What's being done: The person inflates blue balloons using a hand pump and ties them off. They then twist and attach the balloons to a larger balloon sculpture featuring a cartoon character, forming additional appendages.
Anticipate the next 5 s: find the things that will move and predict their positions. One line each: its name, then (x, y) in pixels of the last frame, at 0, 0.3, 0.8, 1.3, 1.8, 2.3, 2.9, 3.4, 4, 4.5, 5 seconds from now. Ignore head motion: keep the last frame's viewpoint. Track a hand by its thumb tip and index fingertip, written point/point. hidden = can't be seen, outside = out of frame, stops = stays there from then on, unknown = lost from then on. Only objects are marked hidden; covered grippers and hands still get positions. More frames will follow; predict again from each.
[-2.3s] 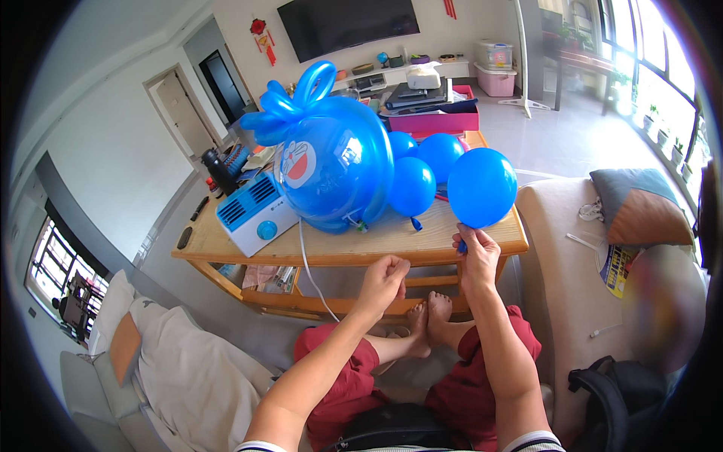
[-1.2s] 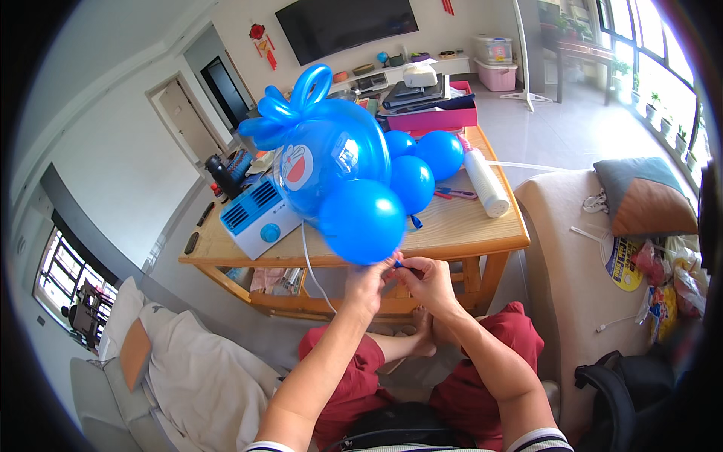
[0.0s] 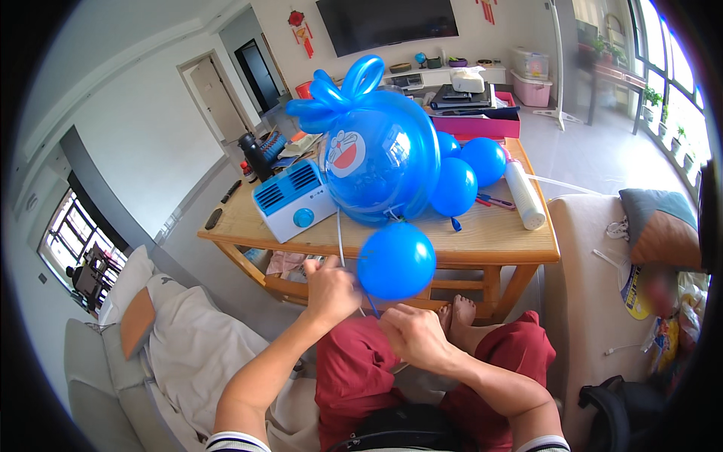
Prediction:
small round blue balloon: (396, 261) (375, 266) (392, 285) (367, 334) (389, 290) (387, 249) (403, 333) (438, 339) (444, 342) (445, 338) (436, 328)
small round blue balloon: (453, 186) (453, 186) (453, 186) (453, 186) (453, 186) (453, 186) (453, 186) (453, 186) (453, 186) (455, 178) (489, 235)
left hand: (356, 292)/(353, 289) (382, 317)/(380, 303) (365, 335)/(372, 317) (355, 346)/(362, 332) (363, 314)/(368, 303) (372, 303)/(371, 298) (400, 295)/(399, 272) (423, 238)/(425, 230) (449, 218)/(449, 215) (466, 218)/(469, 215) (458, 201)/(473, 193)
right hand: (388, 326)/(391, 325) (411, 307)/(400, 299) (396, 318)/(392, 312) (382, 338)/(376, 332) (386, 324)/(379, 323) (410, 298)/(404, 296) (394, 322)/(403, 303) (426, 309)/(424, 309) (423, 324)/(422, 323) (426, 319)/(423, 313) (422, 301)/(420, 295)

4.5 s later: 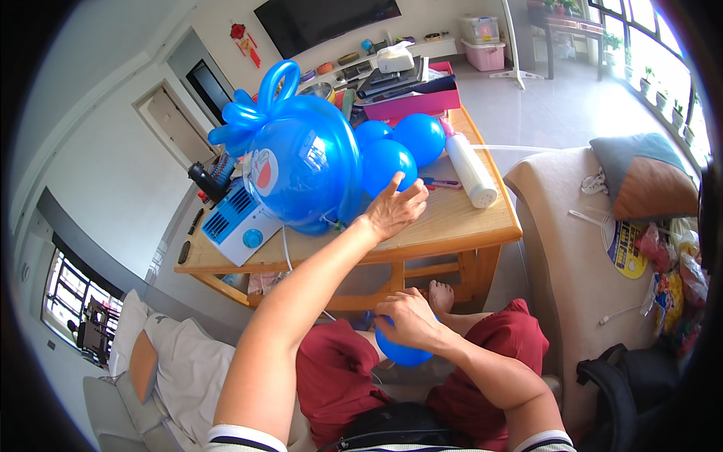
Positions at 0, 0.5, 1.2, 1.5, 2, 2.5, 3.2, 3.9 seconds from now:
small round blue balloon: (407, 337) (393, 329) (376, 352) (380, 395) (368, 400) (377, 397) (362, 395) hidden
small round blue balloon: (389, 167) (421, 229) (311, 377) (330, 416) (317, 424) (309, 425) (317, 422) (321, 416)
left hand: (411, 206)/(414, 202) (384, 196)/(396, 184) (323, 326)/(320, 323) (345, 366)/(342, 366) (349, 387)/(344, 376) (339, 386)/(336, 387) (332, 373)/(328, 374) (317, 376)/(316, 372)
right hand: (382, 320)/(379, 314) (373, 304)/(371, 297) (343, 325)/(347, 317) (345, 377)/(350, 374) (335, 376)/(334, 375) (349, 383)/(335, 376) (353, 353)/(350, 359) (355, 357)/(357, 362)

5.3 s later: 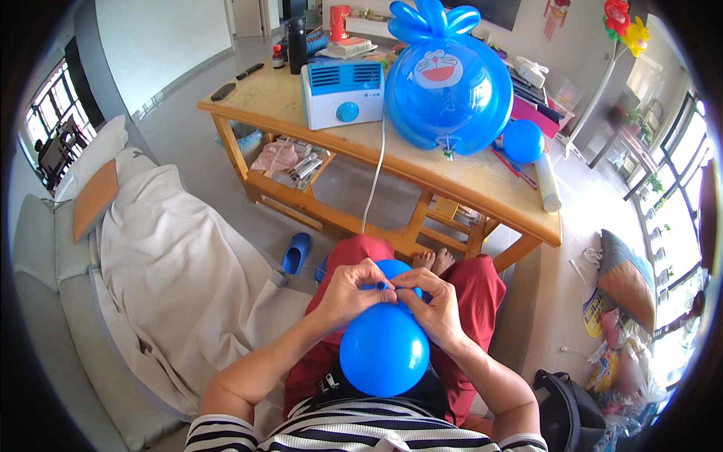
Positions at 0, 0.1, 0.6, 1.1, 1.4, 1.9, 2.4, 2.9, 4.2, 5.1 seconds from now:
small round blue balloon: (392, 280) (391, 283) (388, 296) (382, 302) (387, 304) (388, 302) (383, 303) (377, 310) (431, 256) (419, 259)
small round blue balloon: (384, 350) (382, 352) (355, 359) (350, 361) (338, 362) (342, 357) (344, 360) (342, 359) (398, 324) (428, 319)
left hand: (394, 296)/(388, 292) (395, 295)/(386, 291) (376, 308)/(359, 300) (362, 310)/(348, 306) (350, 313)/(350, 306) (352, 305)/(353, 305) (354, 310)/(357, 310) (349, 310)/(349, 304) (427, 267)/(424, 264) (451, 149)/(448, 151)
right hand: (401, 293)/(395, 285) (401, 289)/(399, 284) (378, 319)/(375, 311) (369, 316)/(370, 309) (361, 323)/(363, 318) (367, 309)/(363, 302) (367, 315)/(367, 310) (393, 289)/(393, 290) (432, 288)/(434, 285) (441, 275)/(435, 273)

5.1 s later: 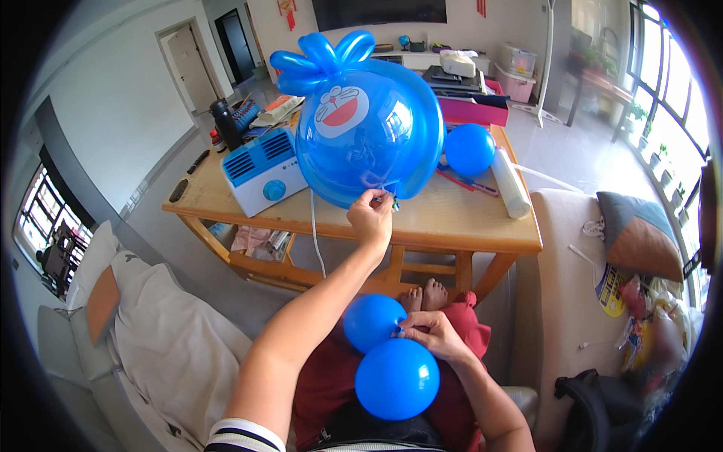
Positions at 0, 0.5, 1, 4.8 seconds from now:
small round blue balloon: (374, 323) (392, 411) (387, 417) (376, 420)
small round blue balloon: (396, 379) (397, 363) (412, 364) (353, 375)
large blue Doraemon balloon sculpture: (368, 132) (402, 208) (363, 251) (373, 244)
left hand: (388, 192)/(386, 194) (397, 333)/(395, 337) (387, 356)/(390, 351) unknown
right hand: (400, 333)/(396, 332) (406, 333)/(400, 330) (404, 337)/(406, 334) (372, 344)/(367, 336)

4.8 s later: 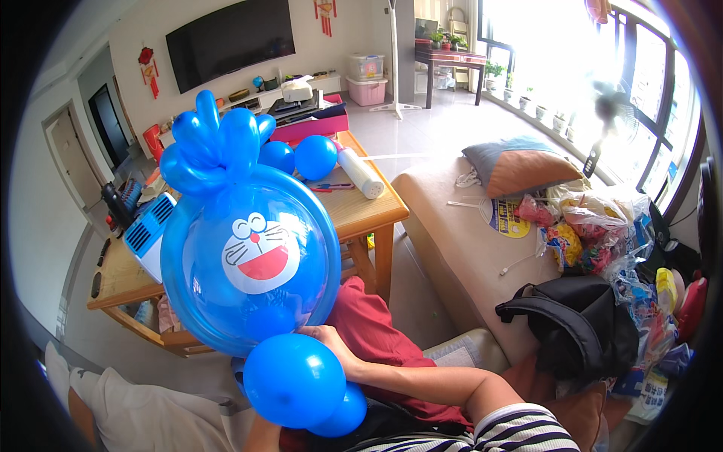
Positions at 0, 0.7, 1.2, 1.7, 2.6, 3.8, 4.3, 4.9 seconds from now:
small round blue balloon: (338, 411) (337, 404) (323, 321) (331, 221) (248, 304) (255, 343) (254, 364) (297, 357)
small round blue balloon: (294, 380) (285, 377) (221, 242) (193, 297) (157, 368) (213, 409) (232, 442) (233, 445)
large blue Doraemon balloon sculpture: (251, 258) (264, 249) (224, 144) (226, 230) (295, 446) (284, 445) (201, 384) (224, 379)
right hand: (293, 345)/(288, 342) (288, 344)/(279, 335) (327, 347)/(319, 327) (332, 353)/(315, 328) (302, 413)/(287, 402) (301, 401)/(298, 399) (324, 414)/(315, 413) (332, 418)/(319, 421)

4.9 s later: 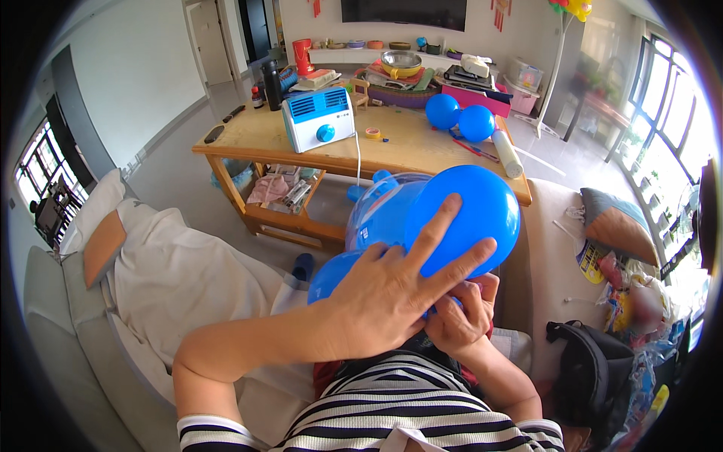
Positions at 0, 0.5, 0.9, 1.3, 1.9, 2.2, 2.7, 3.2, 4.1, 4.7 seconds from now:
small round blue balloon: (463, 221) (451, 248) (464, 266) (471, 258) (484, 252) (501, 245) (512, 236) (514, 232) (511, 218) (509, 212)
small round blue balloon: (339, 282) (370, 332) (375, 344) (379, 341) (379, 339) (391, 349) (415, 347) (418, 346) (415, 338) (418, 334)
large blue Doraemon balloon sculpture: (386, 217) (385, 213) (390, 217) (389, 216) (396, 214) (403, 225) (409, 225) (414, 218) (405, 208) (398, 208)
left hand: (415, 311)/(480, 238) (393, 271)/(394, 265) (412, 285)/(429, 262) (429, 284)/(429, 263) (413, 281)/(414, 276) (425, 298)/(422, 304) (453, 295)/(453, 290) (453, 294)/(462, 280) (445, 291)/(456, 295) (453, 296)/(465, 298)
right hand: (439, 296)/(433, 290) (433, 316)/(427, 316) (433, 321)/(424, 320) (437, 316)/(427, 318) (447, 325)/(448, 326) (457, 316)/(459, 321) (484, 311)/(476, 317) (466, 306)/(450, 285) (471, 291)/(458, 277) (477, 292)/(473, 291)

